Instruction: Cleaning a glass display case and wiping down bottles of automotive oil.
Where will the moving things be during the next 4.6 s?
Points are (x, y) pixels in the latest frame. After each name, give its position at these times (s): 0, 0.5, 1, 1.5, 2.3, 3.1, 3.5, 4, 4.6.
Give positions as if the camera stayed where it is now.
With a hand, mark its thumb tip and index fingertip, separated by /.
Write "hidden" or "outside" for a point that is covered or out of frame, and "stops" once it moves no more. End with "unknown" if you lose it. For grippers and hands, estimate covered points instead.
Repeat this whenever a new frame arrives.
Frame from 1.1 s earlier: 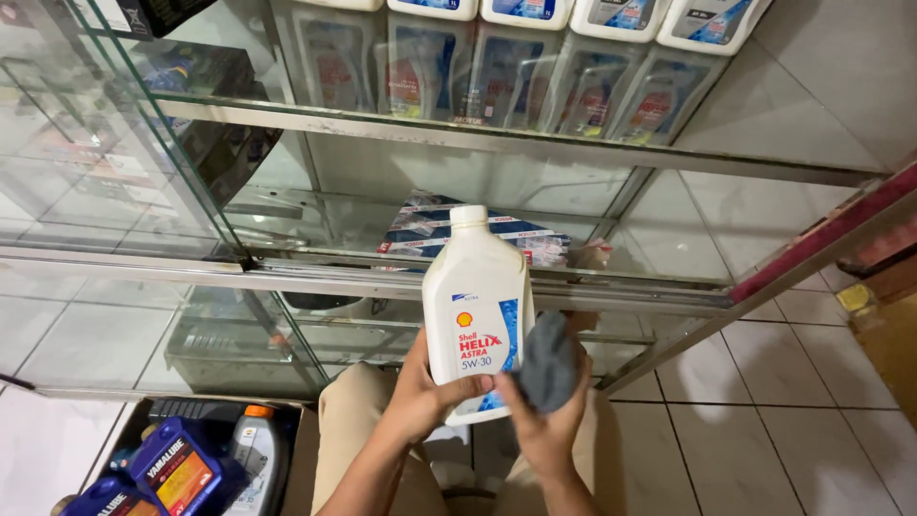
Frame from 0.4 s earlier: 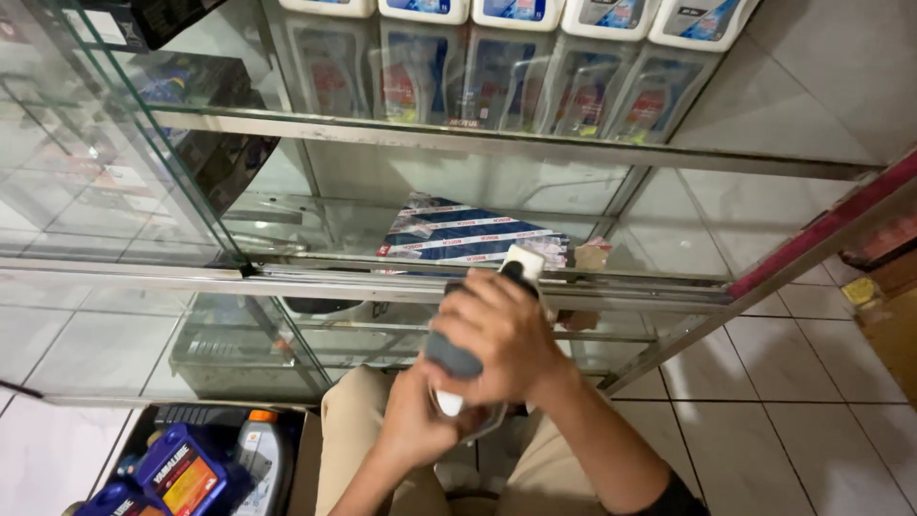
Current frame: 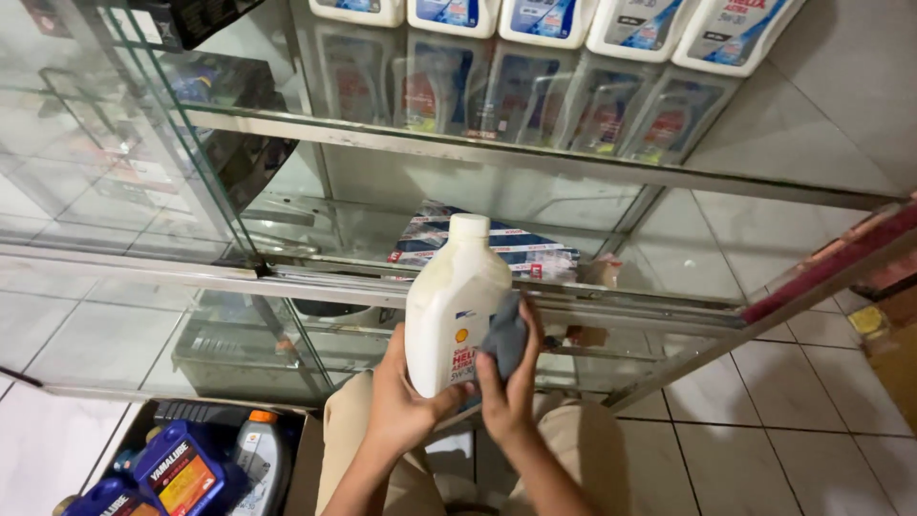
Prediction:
white Shell Helix oil bottle: (456, 315) (497, 371) (481, 379) (472, 353) (474, 343) (490, 370) (464, 364) (441, 361) (452, 354)
dark grey cloth: (504, 335) (574, 310) (505, 342) (522, 309) (547, 344) (590, 335) (526, 338) (522, 308) (574, 328)
left hand: (461, 394)/(440, 330) (478, 445)/(481, 362) (473, 441)/(469, 367) (469, 422)/(460, 346) (475, 412)/(459, 345) (437, 377)/(440, 340) (448, 392)/(443, 345) (414, 392)/(422, 357) (403, 377)/(410, 338)
right hand: (482, 353)/(520, 305) (537, 313)/(562, 273) (471, 348)/(491, 322) (493, 334)/(512, 283) (533, 358)/(528, 329) (570, 371)/(576, 308) (497, 361)/(526, 314) (488, 323)/(499, 279) (562, 339)/(553, 315)

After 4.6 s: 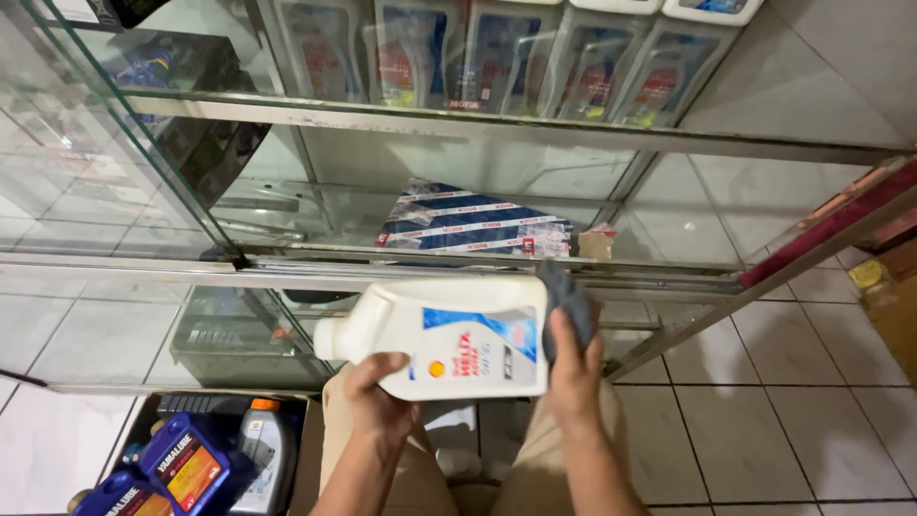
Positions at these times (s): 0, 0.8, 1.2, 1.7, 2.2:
white Shell Helix oil bottle: (444, 338) (426, 328) (429, 348) (450, 357) (438, 319)
dark grey cloth: (567, 307) (476, 318) (461, 328) (537, 336) (525, 346)
left hand: (393, 366)/(400, 324) (369, 349)/(394, 319) (419, 370)/(416, 324) (393, 353)/(401, 297) (453, 413)/(423, 326)
right hand: (556, 319)/(546, 294) (452, 343)/(457, 295) (433, 353)/(446, 289) (513, 379)/(515, 311) (485, 367)/(520, 310)

